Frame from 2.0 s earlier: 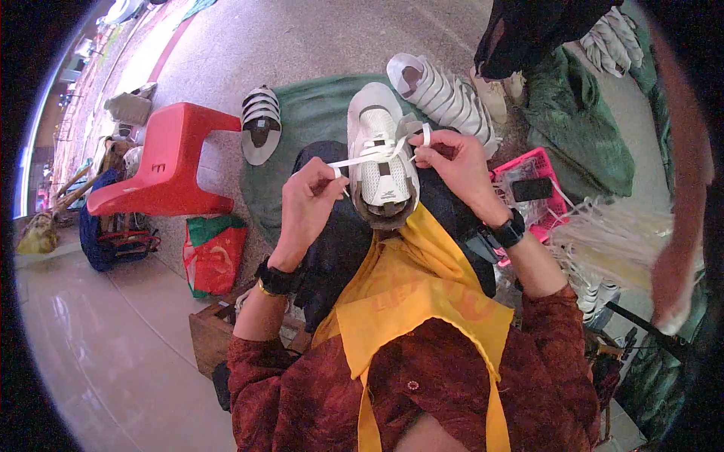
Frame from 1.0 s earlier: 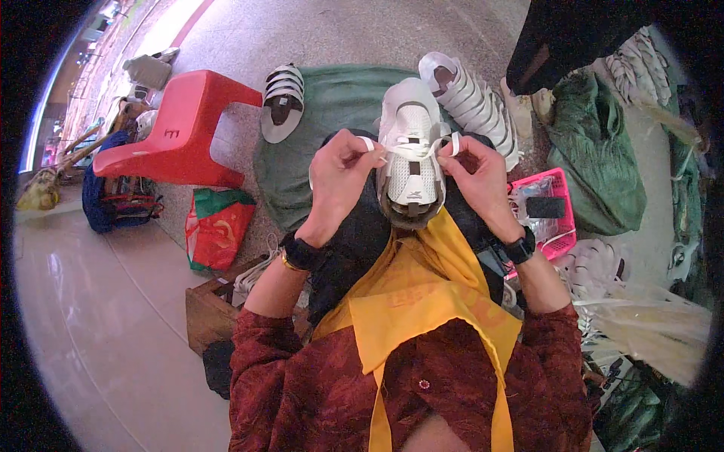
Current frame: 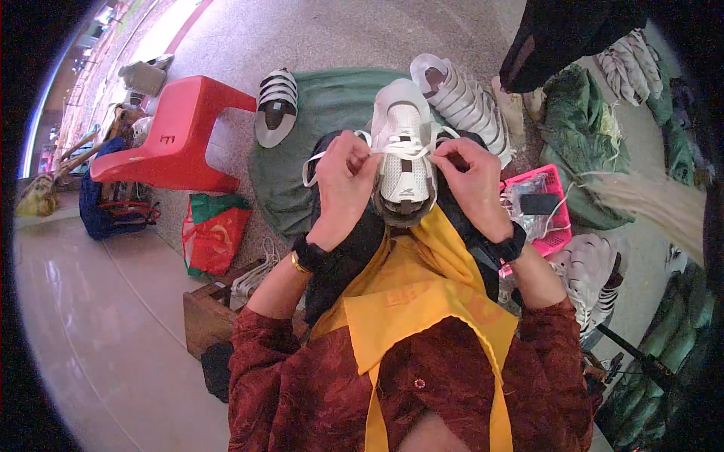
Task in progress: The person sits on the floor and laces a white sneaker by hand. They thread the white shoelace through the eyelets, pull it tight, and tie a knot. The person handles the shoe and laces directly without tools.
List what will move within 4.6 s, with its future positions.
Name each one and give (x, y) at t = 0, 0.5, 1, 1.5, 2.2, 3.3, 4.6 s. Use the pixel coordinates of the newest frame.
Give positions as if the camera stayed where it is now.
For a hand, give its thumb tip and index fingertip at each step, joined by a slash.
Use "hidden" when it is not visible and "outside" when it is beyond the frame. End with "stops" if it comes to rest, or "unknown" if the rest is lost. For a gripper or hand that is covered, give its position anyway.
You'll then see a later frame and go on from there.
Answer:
white sneaker: (403, 153) (401, 152) (401, 151) (399, 152) (400, 137) (430, 165) (403, 151)
white shoelace: (403, 148) (400, 147) (399, 144) (397, 146) (387, 146) (448, 143) (405, 161)
left hand: (375, 156)/(362, 158) (385, 168)/(371, 161) (378, 167)/(372, 156) (381, 167)/(369, 159) (378, 164)/(374, 157) (403, 156)/(403, 153) (343, 169)/(335, 160)
right hand: (432, 159)/(440, 151) (435, 161)/(438, 149) (433, 170)/(431, 161) (424, 169)/(424, 160) (392, 161)/(395, 157) (541, 113)/(520, 111) (580, 201)/(578, 207)

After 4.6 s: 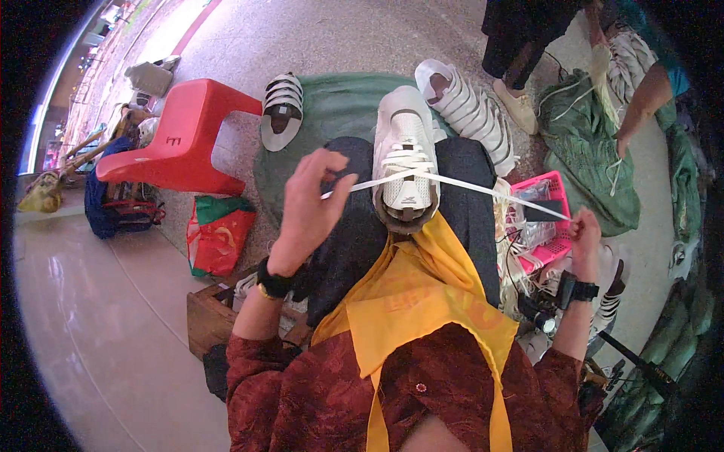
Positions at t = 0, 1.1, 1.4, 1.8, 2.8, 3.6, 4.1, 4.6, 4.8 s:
white shoelace: (407, 168) (412, 172) (408, 171) (408, 170) (401, 163) (421, 154) (405, 159) (387, 165) (391, 151)
left hand: (346, 176)/(338, 168) (372, 193)/(361, 195) (371, 192)/(360, 193) (365, 183)/(357, 181) (361, 116)/(357, 114) (399, 146)/(394, 145) (357, 133)/(349, 141) (312, 147)/(301, 151) (378, 176)/(374, 173)
right hand: (582, 208)/(580, 214) (556, 212)/(554, 211) (476, 187)/(474, 176) (451, 189)/(453, 188) (448, 208)/(448, 210) (507, 199)/(504, 196) (527, 227)/(525, 223) (435, 200)/(437, 188) (421, 195)/(425, 183)

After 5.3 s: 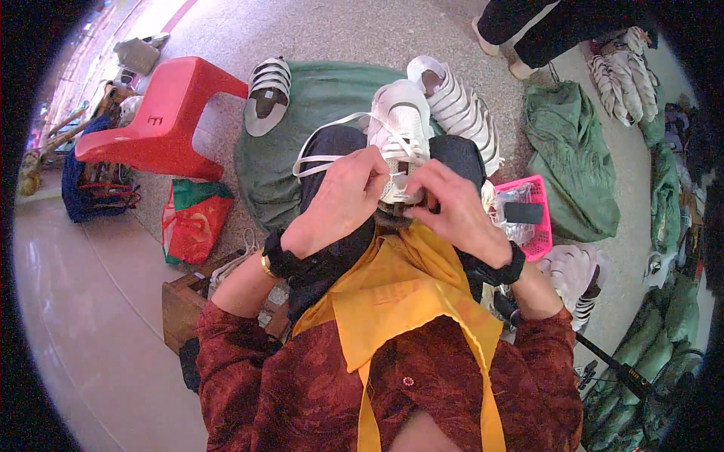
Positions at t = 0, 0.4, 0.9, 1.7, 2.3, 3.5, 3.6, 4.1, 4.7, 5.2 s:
white shoelace: (390, 142) (393, 144) (390, 147) (397, 148) (397, 136) (401, 154) (401, 155) (412, 162) (418, 168) (381, 158)
left hand: (381, 175)/(377, 172) (379, 173)/(380, 168) (368, 172)/(367, 167) (382, 164)/(378, 163) (388, 163)/(384, 163) (337, 130)/(338, 127) (352, 139)/(354, 136) (397, 145)/(406, 133) (393, 166)/(401, 159) (363, 164)/(363, 160)
right hand: (415, 212)/(417, 188) (414, 219)/(398, 205) (389, 218)/(377, 204) (409, 213)/(406, 201) (415, 166)/(419, 161) (540, 154)/(528, 139) (557, 166)/(549, 155) (571, 206)/(567, 203) (453, 171)/(449, 163) (392, 161)/(382, 159)

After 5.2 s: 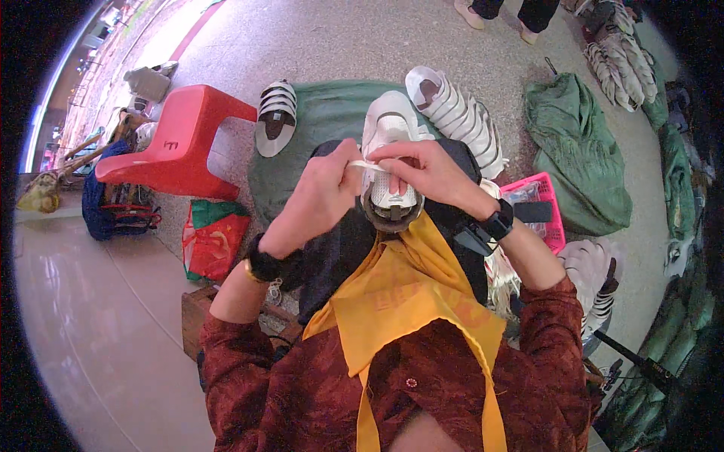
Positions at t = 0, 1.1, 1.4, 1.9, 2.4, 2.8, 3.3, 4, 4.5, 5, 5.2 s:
white shoelace: (373, 165) (408, 173) (397, 162) (396, 157) (396, 157) (395, 158) (391, 164) stops
left hand: (356, 172)/(356, 168) (396, 187)/(388, 182) (397, 189)/(389, 185) (383, 183)/(381, 178) (383, 179)/(381, 173) (384, 177)/(381, 172) (337, 173)/(333, 172) (259, 195)/(250, 188) (358, 181)/(354, 176) (324, 184)/(319, 181) (286, 188)/(280, 185)
right hand: (384, 167)/(376, 166) (475, 160)/(472, 149) (410, 191)/(409, 183) (421, 177)/(426, 175) (413, 172)/(417, 173) (407, 173)/(410, 172) (419, 175)/(424, 171) (439, 177)/(434, 168) (471, 168)/(467, 160) (492, 174)/(488, 164) (523, 178)/(521, 170)

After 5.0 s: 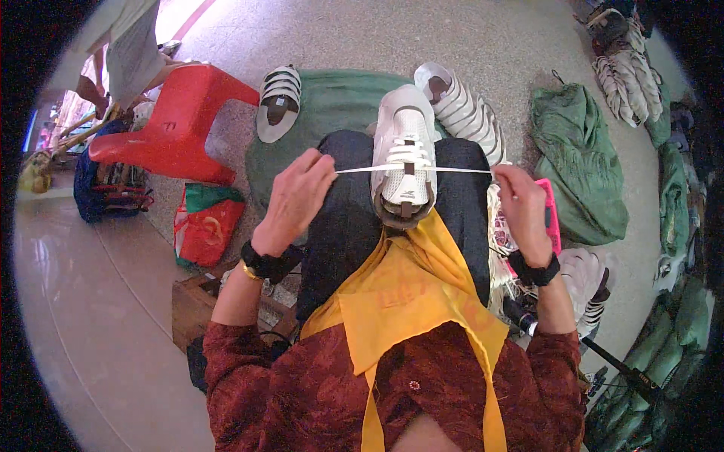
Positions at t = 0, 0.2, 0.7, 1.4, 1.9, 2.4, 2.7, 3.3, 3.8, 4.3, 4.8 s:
left hand: (331, 175)/(327, 172) (290, 177)/(285, 174) (198, 191)/(195, 191) (210, 122)/(206, 122) (349, 201)/(342, 203) (366, 174)/(364, 176) (367, 176)/(365, 176) (372, 169)/(368, 170) (375, 169)/(364, 169) (382, 174)/(374, 170) (381, 179)/(377, 168)
right hand: (502, 178)/(499, 168) (531, 184)/(530, 176) (573, 208)/(571, 202) (538, 168)/(540, 177) (453, 186)/(444, 185) (444, 170)/(440, 167) (437, 175)/(437, 172) (437, 175)/(439, 172) (439, 173)/(449, 173) (436, 184)/(441, 172) (439, 190)/(434, 177)

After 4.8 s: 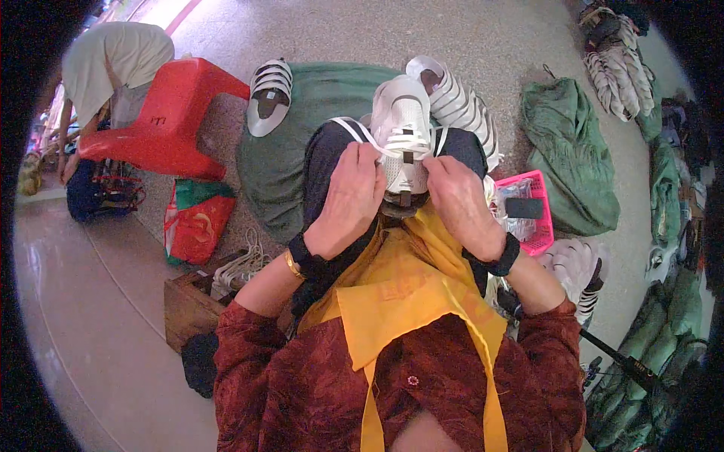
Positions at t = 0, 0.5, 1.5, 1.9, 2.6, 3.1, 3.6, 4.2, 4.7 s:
white sneaker: (403, 147) (402, 146) (402, 150) (416, 147) (418, 149) (403, 147) stops
white shoelace: (405, 144) (405, 144) (419, 163) (428, 154) (426, 164) (407, 161) stops
left hand: (378, 169)/(375, 157) (377, 166)/(375, 155) (378, 165)/(369, 162) (417, 184)/(413, 172) (382, 202)/(376, 192) (347, 196)/(334, 191) (360, 156)/(357, 153) (355, 137)/(352, 138) (352, 135)/(351, 138)
right hand: (436, 179)/(431, 166) (431, 173)/(430, 162) (558, 216)/(553, 215) (513, 171)/(502, 173) (535, 160)/(524, 171) (507, 183)/(504, 193) (496, 189)/(497, 197) (496, 187)/(495, 195) (479, 197)/(481, 188)

